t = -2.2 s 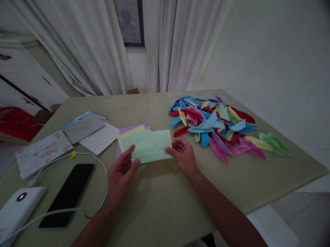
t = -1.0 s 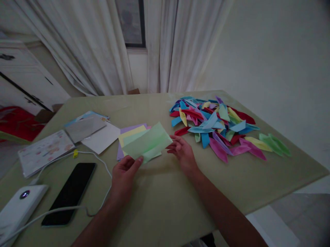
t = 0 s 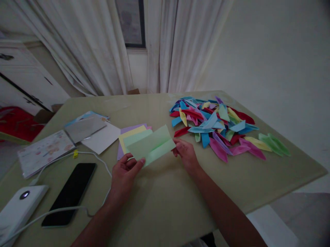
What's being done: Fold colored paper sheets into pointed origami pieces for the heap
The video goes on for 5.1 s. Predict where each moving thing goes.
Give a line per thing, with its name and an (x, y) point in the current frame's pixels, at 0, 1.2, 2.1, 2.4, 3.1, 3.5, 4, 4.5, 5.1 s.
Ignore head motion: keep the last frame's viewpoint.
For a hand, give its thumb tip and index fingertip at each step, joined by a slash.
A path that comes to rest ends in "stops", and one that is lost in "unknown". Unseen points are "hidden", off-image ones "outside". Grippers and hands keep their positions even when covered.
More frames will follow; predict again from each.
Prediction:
light green paper sheet: (152, 146) (149, 144) (152, 145) (153, 146) (151, 151) (153, 148) (150, 147) (165, 169) (159, 162)
left hand: (145, 158)/(137, 156) (121, 152)/(132, 153) (143, 155)/(137, 155) (142, 156)/(136, 154) (144, 160)/(144, 157) (150, 161)/(148, 168) (146, 161)/(145, 166) (154, 172)/(151, 151) (150, 169)/(148, 159)
right hand: (177, 141)/(170, 145) (165, 146)/(165, 156) (167, 145)/(169, 153) (168, 146)/(170, 154) (167, 148)/(167, 150) (156, 168)/(153, 156) (185, 135)/(172, 141) (164, 157)/(163, 157) (169, 154)/(172, 148)

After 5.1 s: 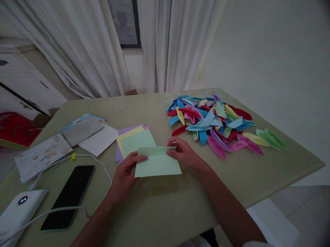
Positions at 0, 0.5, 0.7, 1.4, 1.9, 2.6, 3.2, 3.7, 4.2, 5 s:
light green paper sheet: (157, 161) (160, 160) (154, 154) (152, 152) (151, 152) (150, 153) (153, 156) stops
left hand: (148, 169)/(146, 159) (151, 173)/(152, 167) (144, 161)/(145, 157) (141, 160)/(140, 153) (139, 159)/(137, 152) (138, 156)/(134, 151) (142, 157)/(139, 156) (142, 158)/(140, 164) (140, 157)/(139, 157) (138, 157)/(137, 157)
right hand: (166, 153)/(170, 147) (167, 149)/(166, 149) (168, 149)/(163, 149) (165, 149)/(170, 153) (163, 150)/(171, 144) (165, 148)/(165, 140) (163, 149)/(163, 149) (163, 147)/(164, 146) (164, 145)/(171, 152) (163, 148)/(168, 149)

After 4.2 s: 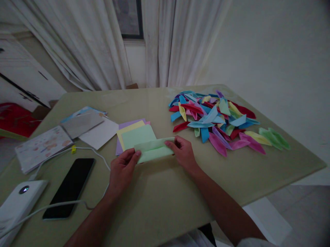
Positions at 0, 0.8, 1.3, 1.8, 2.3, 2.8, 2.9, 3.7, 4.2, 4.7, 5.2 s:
light green paper sheet: (155, 150) (153, 149) (154, 149) (160, 153) (157, 171) (157, 173) (157, 173) (148, 165) (152, 170) (152, 176) (143, 160)
left hand: (140, 152)/(139, 152) (139, 152)/(137, 152) (142, 152)/(139, 153) (154, 165)/(155, 166) (160, 169)/(160, 167) (161, 172)/(160, 174) (161, 172)/(159, 175) (154, 162)/(153, 161) (156, 166)/(156, 167) (158, 172)/(156, 174) (148, 157)/(146, 157)
right hand: (166, 141)/(172, 148) (164, 144)/(169, 145) (165, 143)/(169, 144) (166, 142)/(169, 138) (153, 162)/(159, 161) (155, 159)/(158, 164) (154, 159)/(157, 163) (154, 165)/(159, 161) (156, 159)/(163, 161) (162, 146)/(166, 158) (152, 167)/(162, 172)

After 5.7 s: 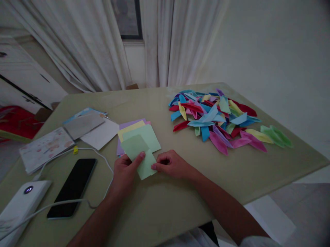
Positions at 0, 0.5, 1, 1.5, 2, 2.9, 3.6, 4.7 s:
light green paper sheet: (140, 156) (151, 152) (151, 150) (157, 150) (157, 164) (165, 147) (164, 146) (152, 152)
left hand: (145, 153)/(143, 154) (145, 154)/(138, 145) (143, 151)/(140, 148) (150, 157)/(146, 146) (162, 167)/(163, 174) (153, 161)/(152, 151) (148, 157)/(144, 148) (138, 156)/(143, 156)
right hand: (151, 168)/(158, 172) (163, 144)/(169, 146) (163, 144)/(166, 143) (169, 141)/(167, 135) (155, 156)/(152, 159) (171, 135)/(168, 139) (166, 139)/(167, 140) (156, 154)/(156, 145)

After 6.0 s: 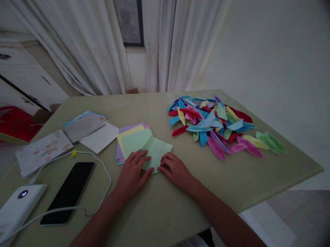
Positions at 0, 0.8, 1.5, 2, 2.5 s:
left hand: (152, 168)/(151, 159) (155, 171)/(153, 159) (156, 170)/(155, 158) (154, 170)/(155, 157) (141, 165)/(150, 154)
right hand: (158, 169)/(160, 168) (160, 169)/(161, 167) (163, 168)/(160, 167) (170, 166)/(162, 164) (170, 158)/(164, 159)

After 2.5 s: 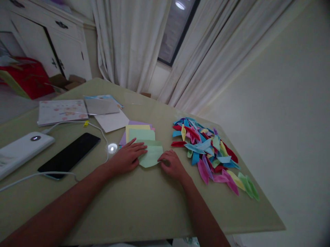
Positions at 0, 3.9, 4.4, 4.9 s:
light green paper sheet: (149, 154) (153, 156) (155, 158) (152, 157)
right hand: (163, 163)/(158, 162) (153, 169)/(153, 169) (155, 174)/(152, 169) (156, 172)/(156, 171)

